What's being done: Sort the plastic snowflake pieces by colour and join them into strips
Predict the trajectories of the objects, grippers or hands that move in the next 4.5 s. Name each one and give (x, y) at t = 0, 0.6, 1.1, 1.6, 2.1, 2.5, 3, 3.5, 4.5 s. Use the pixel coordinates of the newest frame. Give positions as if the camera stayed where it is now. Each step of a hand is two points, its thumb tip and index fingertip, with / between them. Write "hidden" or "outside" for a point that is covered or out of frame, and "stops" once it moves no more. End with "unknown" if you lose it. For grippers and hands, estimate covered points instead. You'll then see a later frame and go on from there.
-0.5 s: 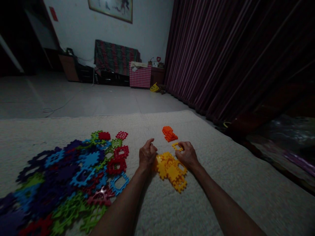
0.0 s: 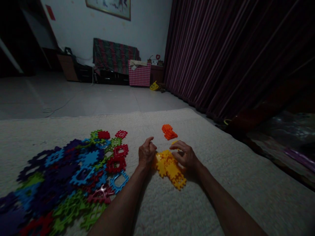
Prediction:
yellow open-centre snowflake piece: (175, 155) (186, 138) (189, 147) (186, 144) (178, 143) (178, 145) (178, 144) hidden hidden
yellow solid snowflake piece: hidden (168, 156) (168, 156) (168, 156) (168, 156) (168, 156) (167, 156) (174, 145) (178, 144)
right hand: (174, 152)/(171, 151) (189, 140)/(188, 140) (189, 151)/(190, 139) (185, 147)/(188, 141) (177, 147)/(180, 141) (178, 145)/(181, 140) (167, 159)/(166, 153) (174, 150)/(172, 141) (177, 148)/(178, 138)

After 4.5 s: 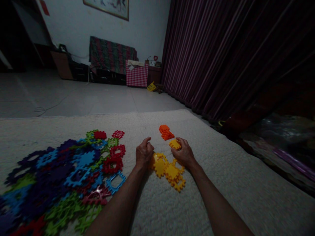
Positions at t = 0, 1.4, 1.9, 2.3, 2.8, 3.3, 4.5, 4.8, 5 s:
yellow open-centre snowflake piece: (179, 165) (179, 165) (178, 164) (178, 164) (184, 155) (183, 159) (178, 142) stops
left hand: (149, 144)/(151, 139) (152, 150)/(155, 143) (152, 154)/(157, 147) (149, 152)/(155, 147) (150, 153)/(155, 148) (150, 153)/(155, 148) (151, 153)/(157, 149) (151, 154)/(157, 149) (149, 152)/(155, 146)
right hand: (173, 148)/(175, 139) (184, 158)/(180, 155) (183, 162)/(179, 159) (181, 163)/(179, 158) (187, 155)/(186, 154) (182, 162)/(183, 150) (177, 146)/(180, 140) (176, 147)/(181, 140) (180, 147)/(180, 142)

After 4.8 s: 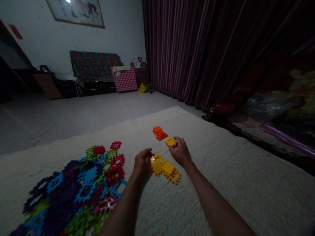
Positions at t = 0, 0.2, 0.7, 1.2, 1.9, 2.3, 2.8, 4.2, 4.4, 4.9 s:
yellow solid snowflake piece: (168, 168) (168, 168) (168, 166) (169, 160) (172, 156) (171, 150) (170, 141) stops
left hand: (148, 156)/(153, 151) (147, 156)/(150, 149) (147, 155)/(151, 148) (146, 155)/(151, 148) (147, 155)/(151, 148) (147, 155)/(151, 149) (147, 155)/(151, 149) (143, 153)/(146, 146) stops
right hand: (170, 145)/(173, 138) (172, 145)/(172, 140) (166, 174)/(162, 156) (167, 164)/(165, 161) (173, 160)/(171, 151) (171, 154)/(171, 148) (170, 144)/(172, 139) (169, 144)/(169, 137) (158, 160)/(157, 155) (157, 168)/(154, 158)

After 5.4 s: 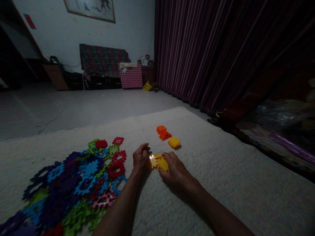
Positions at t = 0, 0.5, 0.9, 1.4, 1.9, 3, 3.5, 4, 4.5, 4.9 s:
yellow solid snowflake piece: (163, 164) (176, 144) (176, 145) (176, 146) (176, 146) hidden hidden hidden hidden hidden
yellow open-centre snowflake piece: hidden (160, 162) (160, 162) (161, 162) (166, 160) (180, 148) stops
yellow solid snowflake piece: hidden (153, 162) (153, 162) (153, 162) (153, 162) (153, 162) (153, 162) (155, 156) (155, 161) (155, 161)
right hand: (161, 168)/(161, 156) (176, 150)/(180, 140) (174, 150)/(179, 139) (162, 168)/(157, 158) (169, 166)/(161, 154) (178, 151)/(181, 140) (169, 157)/(165, 150) (164, 157)/(159, 156) (164, 157)/(162, 148) (163, 160)/(161, 153)

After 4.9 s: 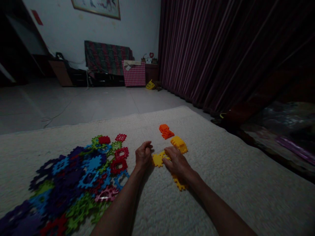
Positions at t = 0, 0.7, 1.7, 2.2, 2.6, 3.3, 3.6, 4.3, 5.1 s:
yellow open-centre snowflake piece: (165, 156) (167, 153) (182, 147) (182, 147) (182, 147) (182, 147) (182, 147) hidden hidden
yellow solid snowflake piece: (157, 160) (157, 160) (157, 160) (155, 159) (158, 159) (159, 157) (163, 155) (184, 148) hidden
left hand: (149, 149)/(152, 143) (149, 149)/(152, 143) (148, 148)/(150, 142) (148, 147)/(150, 142) (148, 148)/(151, 142) (148, 149)/(150, 142) (148, 149)/(151, 143) (149, 149)/(151, 143) (158, 155)/(161, 153)
right hand: (165, 158)/(163, 152) (166, 156)/(166, 144) (167, 159)/(163, 152) (153, 166)/(151, 156) (159, 163)/(155, 152) (158, 162)/(157, 153) (160, 159)/(159, 146) (182, 152)/(187, 140) (180, 158)/(176, 151)

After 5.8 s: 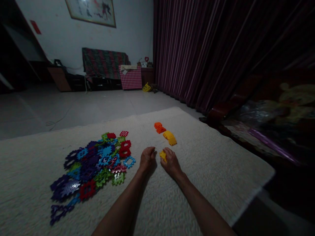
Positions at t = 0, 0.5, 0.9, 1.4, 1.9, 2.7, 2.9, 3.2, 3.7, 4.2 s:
yellow open-centre snowflake piece: (165, 157) (160, 151) (160, 151) (160, 149) (173, 139) stops
yellow solid snowflake piece: (162, 154) (156, 148) (157, 149) (156, 148) (157, 148) (156, 147) (156, 146) (157, 145) (159, 150) (160, 148)
left hand: (154, 152)/(156, 149) (150, 151)/(152, 147) (152, 147)/(153, 149) stops
right hand: (163, 157)/(162, 150) (158, 153)/(161, 143) (159, 154)/(161, 146) (159, 152)/(159, 144) (173, 143)/(176, 136) (161, 147)/(160, 140) (159, 148)/(158, 143) (162, 145)/(159, 144) (162, 148)/(159, 144) (158, 151)/(158, 143)

